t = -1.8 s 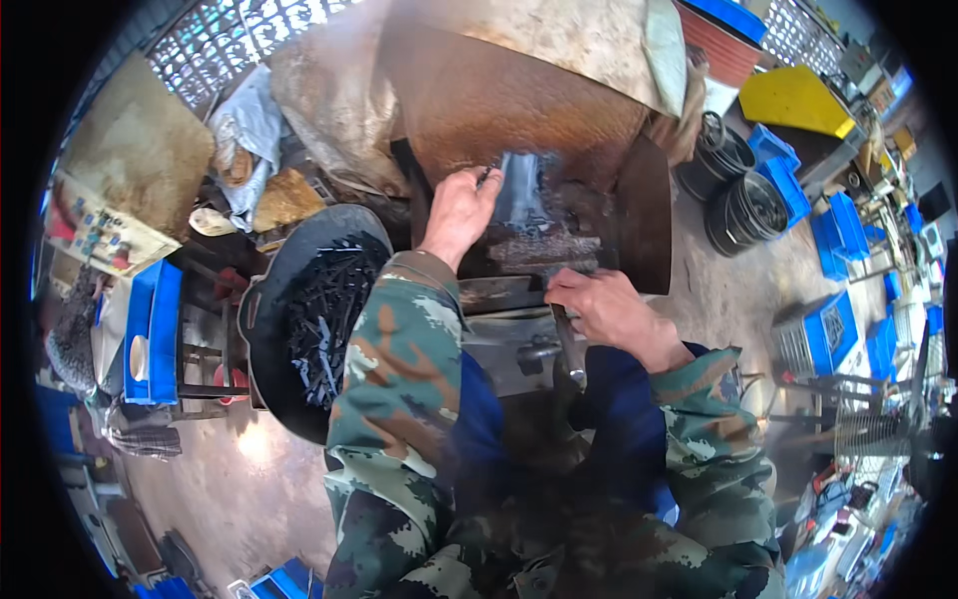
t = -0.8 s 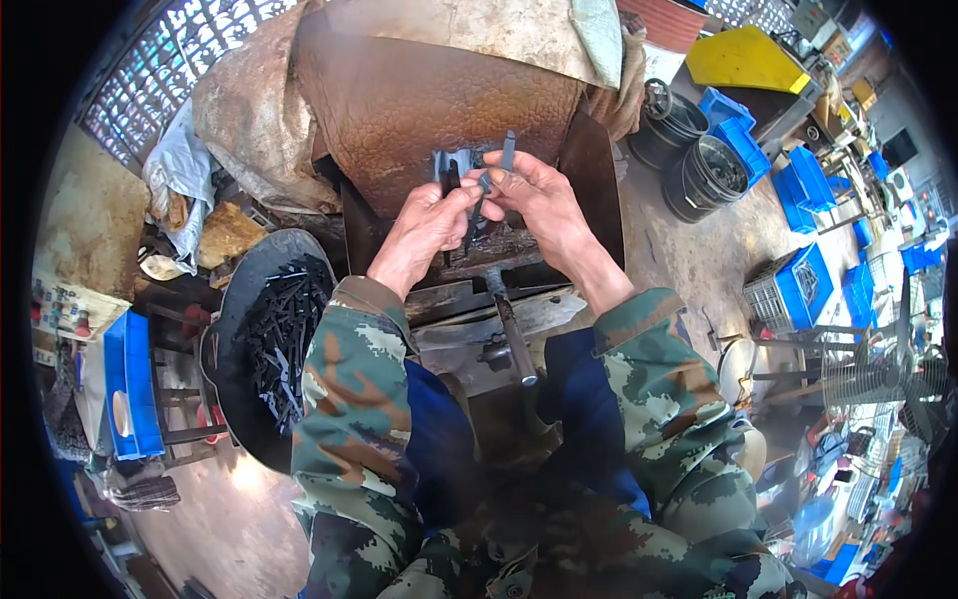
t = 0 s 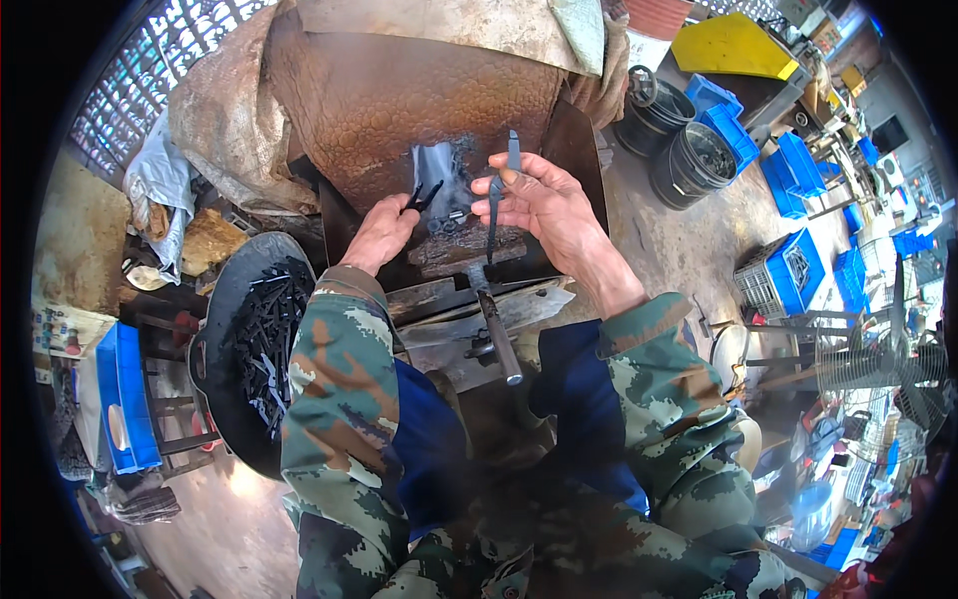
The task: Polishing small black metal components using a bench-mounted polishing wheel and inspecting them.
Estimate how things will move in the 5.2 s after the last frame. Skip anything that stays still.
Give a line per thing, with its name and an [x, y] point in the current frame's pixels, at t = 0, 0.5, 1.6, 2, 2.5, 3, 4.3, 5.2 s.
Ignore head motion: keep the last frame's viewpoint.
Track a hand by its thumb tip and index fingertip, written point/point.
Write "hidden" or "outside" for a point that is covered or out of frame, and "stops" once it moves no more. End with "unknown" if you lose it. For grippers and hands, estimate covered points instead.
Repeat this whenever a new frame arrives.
hinged metal polishing jig with lever handle: [476, 276] [476, 276] [472, 279] [476, 233] [455, 169] [470, 149] [464, 165] [459, 168]
slim black metal blade piece: [497, 186] [504, 190] [457, 301] [464, 209] [475, 106] [487, 89] stops
slim black metal blade piece: [427, 198] [452, 216] [423, 218] [412, 188] [401, 170] [393, 155] stops
slim black metal blade piece: [413, 198] [424, 218] [378, 200] [376, 170] [383, 166] [426, 134] hidden hidden
left hand: [411, 212]/[413, 205] [421, 227]/[438, 216] [379, 215]/[385, 223] [379, 176]/[384, 176] [386, 173]/[389, 176] [426, 142]/[429, 143] [275, 384]/[276, 382] [251, 395]/[260, 395]
right hand: [508, 172]/[494, 164] [516, 175]/[496, 164] [521, 336]/[485, 313] [489, 263]/[488, 232] [448, 111]/[456, 109] [455, 99]/[460, 93] stops

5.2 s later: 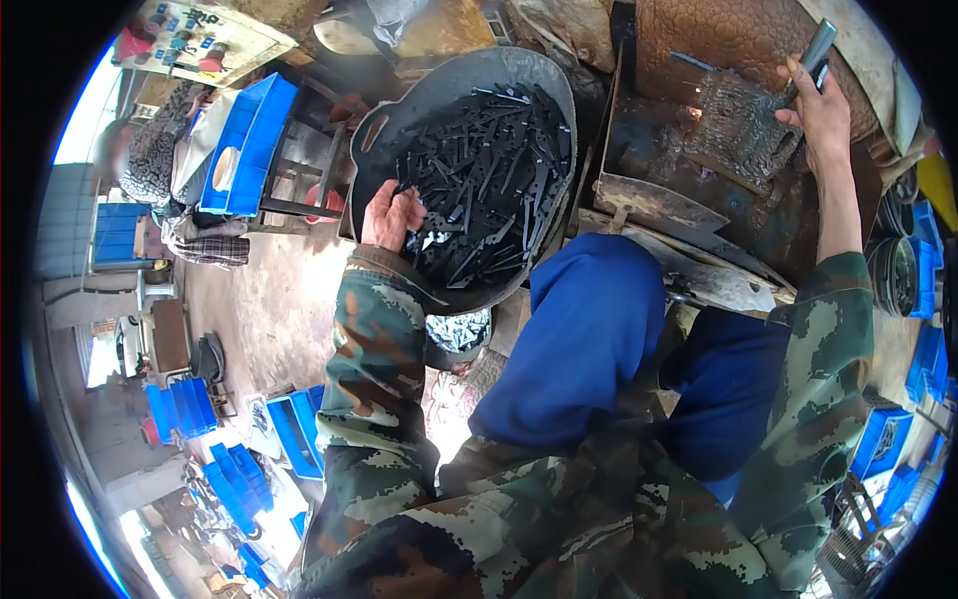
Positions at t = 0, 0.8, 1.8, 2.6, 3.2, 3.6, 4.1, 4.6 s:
slim black metal blade piece: hidden hidden [422, 215] [406, 184] [416, 219] [416, 185] [617, 150] hidden
slim black metal blade piece: hidden hidden hidden hidden hidden [428, 175] [626, 155] hidden
left hand: [408, 194]/[417, 199] [373, 167]/[382, 165] [431, 230]/[425, 206] [429, 185]/[421, 185] [431, 237]/[418, 220] [428, 201]/[421, 194] [637, 186]/[649, 153] unknown

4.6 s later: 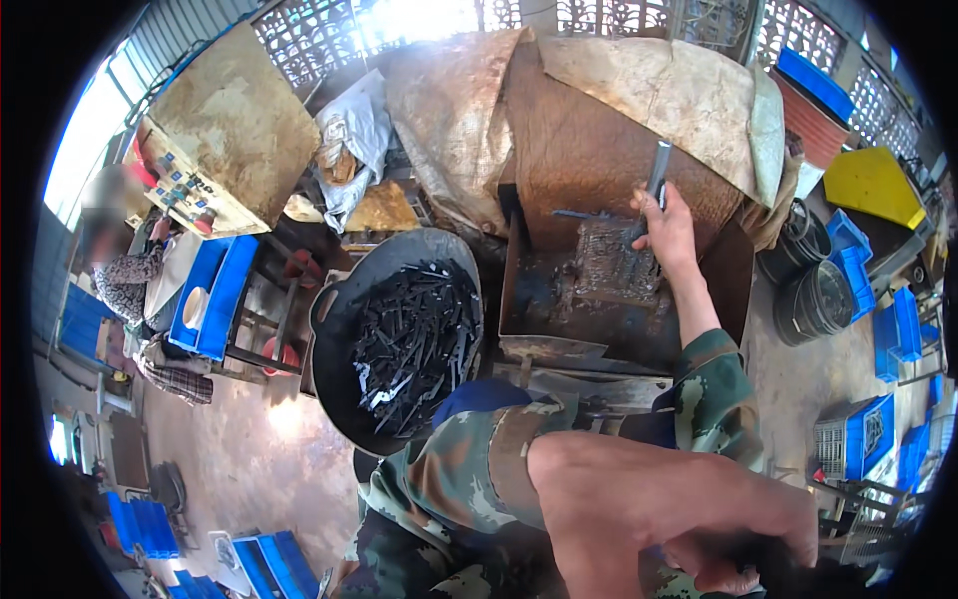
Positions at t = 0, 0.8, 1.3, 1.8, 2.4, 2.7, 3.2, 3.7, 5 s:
hinged metal polishing jig with lever handle: [632, 249] [634, 253] [633, 252] [630, 253] [634, 254] [633, 254] [633, 255] [635, 271] [626, 354]
slim black metal blade piece: [662, 199] [668, 203] [664, 203] [662, 206] [665, 205] [664, 204] [666, 205] [672, 218] [675, 281]
slim black metal blade piece: [578, 214] [580, 215] [580, 214] [579, 215] [579, 214] [578, 215] [579, 216] hidden [613, 269]
slim black metal blade piece: hidden hidden hidden [839, 464] [828, 457] [822, 454] [810, 448] [567, 183] hidden
slim black metal blade piece: hidden hidden hidden [850, 461] [841, 457] [835, 455] [825, 451] [575, 172] hidden
left hand: outside/[800, 563] outside/[814, 560] [602, 571]/[817, 485] [603, 555]/[834, 450] [599, 568]/[824, 494] [592, 580]/[809, 529] [729, 494]/[784, 410] [587, 196]/[586, 184] [587, 272]/[581, 273]
right hand: [640, 194]/[643, 192] [645, 196]/[647, 194] [641, 197]/[644, 194] [638, 200]/[641, 198] [642, 198]/[646, 196] [641, 197]/[645, 196] [641, 199]/[646, 197] [645, 214]/[647, 210] [656, 289]/[651, 283]

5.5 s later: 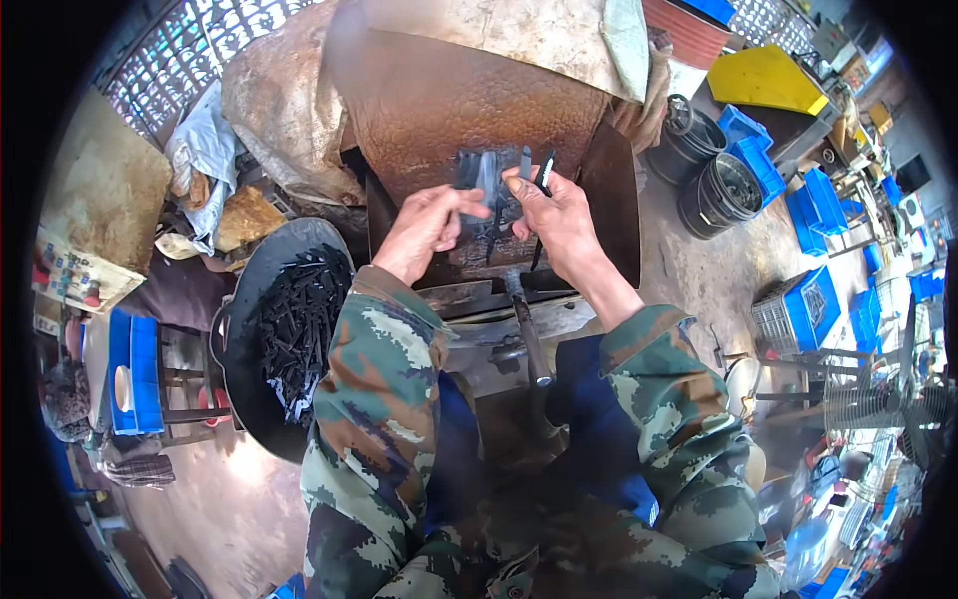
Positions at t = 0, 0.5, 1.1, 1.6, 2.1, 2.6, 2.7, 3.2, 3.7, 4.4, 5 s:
hinged metal polishing jig with lever handle: [512, 283] [512, 283] [512, 283] [514, 279] [504, 214] [500, 179] [497, 181] [489, 180] [501, 181] stops
slim black metal blade piece: [543, 187] [550, 192] [583, 224] [563, 183] [544, 147] [527, 116] [525, 118] [514, 113] [524, 113] stops
slim black metal blade piece: [504, 201] [522, 215] [574, 228] [555, 185] [537, 148] [520, 117] [518, 119] [507, 113] [519, 113] stops
slim black metal blade piece: hidden [486, 221] [478, 225] [478, 225] [444, 179] [431, 161] [427, 163] hidden hidden hidden hidden
slim black metal blade piece: hidden [469, 216] [461, 204] [442, 193] [406, 162] [442, 155] [444, 156] [430, 147] stops
left hand: [461, 189]/[478, 197] [463, 228]/[470, 227] [450, 213]/[452, 210] [437, 208]/[436, 205] [409, 177]/[410, 174] [435, 177]/[436, 181] [437, 172]/[440, 177] [423, 166]/[433, 173] [436, 159]/[446, 171] stops
right hand: [512, 179]/[506, 179] [522, 190]/[515, 193] [569, 197]/[557, 204] [549, 329]/[520, 312] [503, 226]/[505, 210] [494, 123]/[500, 121] [493, 123]/[499, 122] [481, 121]/[491, 122] [489, 121]/[498, 125] stops

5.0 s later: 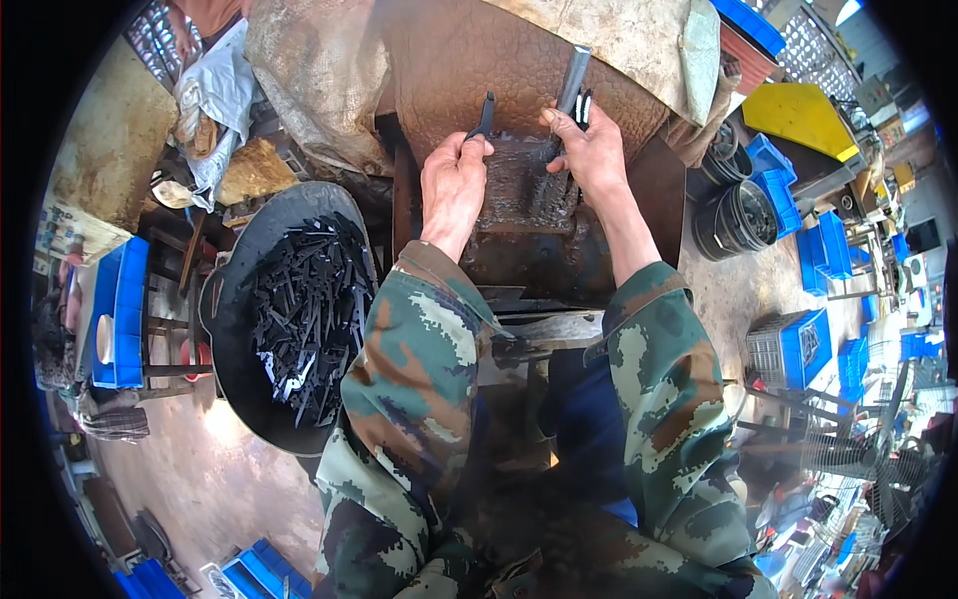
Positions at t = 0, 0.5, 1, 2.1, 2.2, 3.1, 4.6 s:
hinged metal polishing jig with lever handle: [546, 177] [545, 176] [544, 177] [558, 180] [556, 179] [565, 185] [611, 83]
slim black metal blade piece: [585, 112] [586, 110] [587, 109] [598, 106] [600, 108] [605, 103] hidden
slim black metal blade piece: [578, 111] [578, 109] [580, 109] [591, 105] [592, 107] [599, 103] hidden
slim black metal blade piece: hidden hidden hidden [473, 140] [472, 137] [478, 135] [499, 118]
slim black metal blade piece: [484, 121] [485, 119] [488, 117] [527, 119] [527, 119] [533, 122] hidden
left hand: [477, 139]/[487, 154] [479, 137]/[489, 152] [481, 135]/[488, 150] [523, 132]/[516, 144] [522, 132]/[516, 146] [530, 145]/[524, 147] [540, 122]/[538, 132]
right hand: [546, 114]/[550, 110] [546, 113]/[550, 110] [546, 109]/[550, 110] [558, 110]/[560, 111] [558, 109]/[557, 112] [567, 105]/[563, 113] [598, 93]/[600, 94]

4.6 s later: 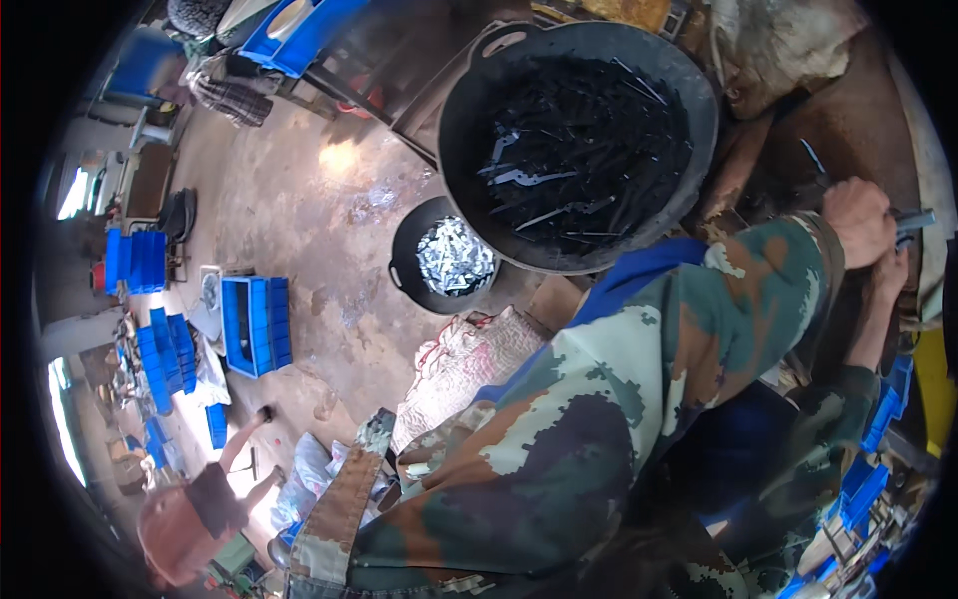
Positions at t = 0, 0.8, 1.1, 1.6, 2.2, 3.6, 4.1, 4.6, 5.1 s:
hinged metal polishing jig with lever handle: [898, 228] [791, 314] [803, 327] [803, 327] [803, 327] [803, 327] [794, 316] [848, 272] [841, 239]
slim black metal blade piece: hidden [750, 310] [815, 314] [857, 314] [860, 317] [836, 338] [852, 308] [866, 277] hidden
slim black metal blade piece: hidden [752, 308] [814, 308] [857, 308] [860, 310] [836, 333] [851, 303] [865, 272] hidden
slim black metal blade piece: [813, 157] hidden hidden [845, 271] [845, 288] hidden hidden hidden hidden
slim black metal blade piece: hidden [827, 211] [794, 227] [844, 242] [801, 222] hidden hidden hidden hidden
left hand: [885, 221]/[874, 222] [820, 220]/[808, 211] [784, 224]/[778, 214] [833, 254]/[823, 265] [792, 215]/[786, 214] [795, 206]/[776, 198] [800, 198]/[776, 193] [831, 190]/[822, 184] [823, 174]/[821, 177]
right hand: [887, 223]/[883, 222] [762, 359]/[764, 334] [804, 317]/[798, 308] [862, 289]/[858, 279] [860, 289]/[856, 283] [827, 322]/[818, 327] [758, 364]/[763, 328] [852, 253]/[854, 251] [867, 198]/[869, 208]

